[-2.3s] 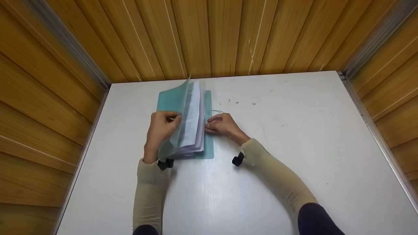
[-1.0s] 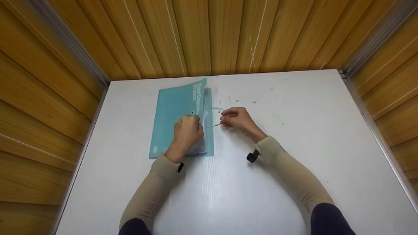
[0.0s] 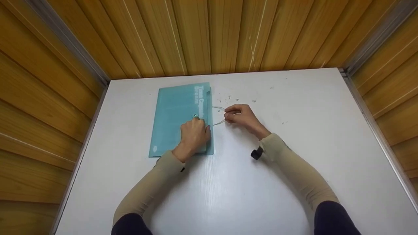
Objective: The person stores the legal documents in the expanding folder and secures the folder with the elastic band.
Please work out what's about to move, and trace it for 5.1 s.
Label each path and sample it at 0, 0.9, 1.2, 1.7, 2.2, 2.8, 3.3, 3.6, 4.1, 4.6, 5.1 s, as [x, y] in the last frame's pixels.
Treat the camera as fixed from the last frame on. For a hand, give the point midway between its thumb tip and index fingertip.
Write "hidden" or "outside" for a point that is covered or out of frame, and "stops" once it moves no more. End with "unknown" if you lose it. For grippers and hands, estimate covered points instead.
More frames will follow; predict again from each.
left hand: [208, 130] [199, 117] [198, 118] [199, 122] [198, 123] unknown
right hand: [229, 116] [231, 114] [232, 113] [234, 113] [231, 114] [229, 116] [223, 116] [216, 114] [207, 114] [204, 116] [200, 119]

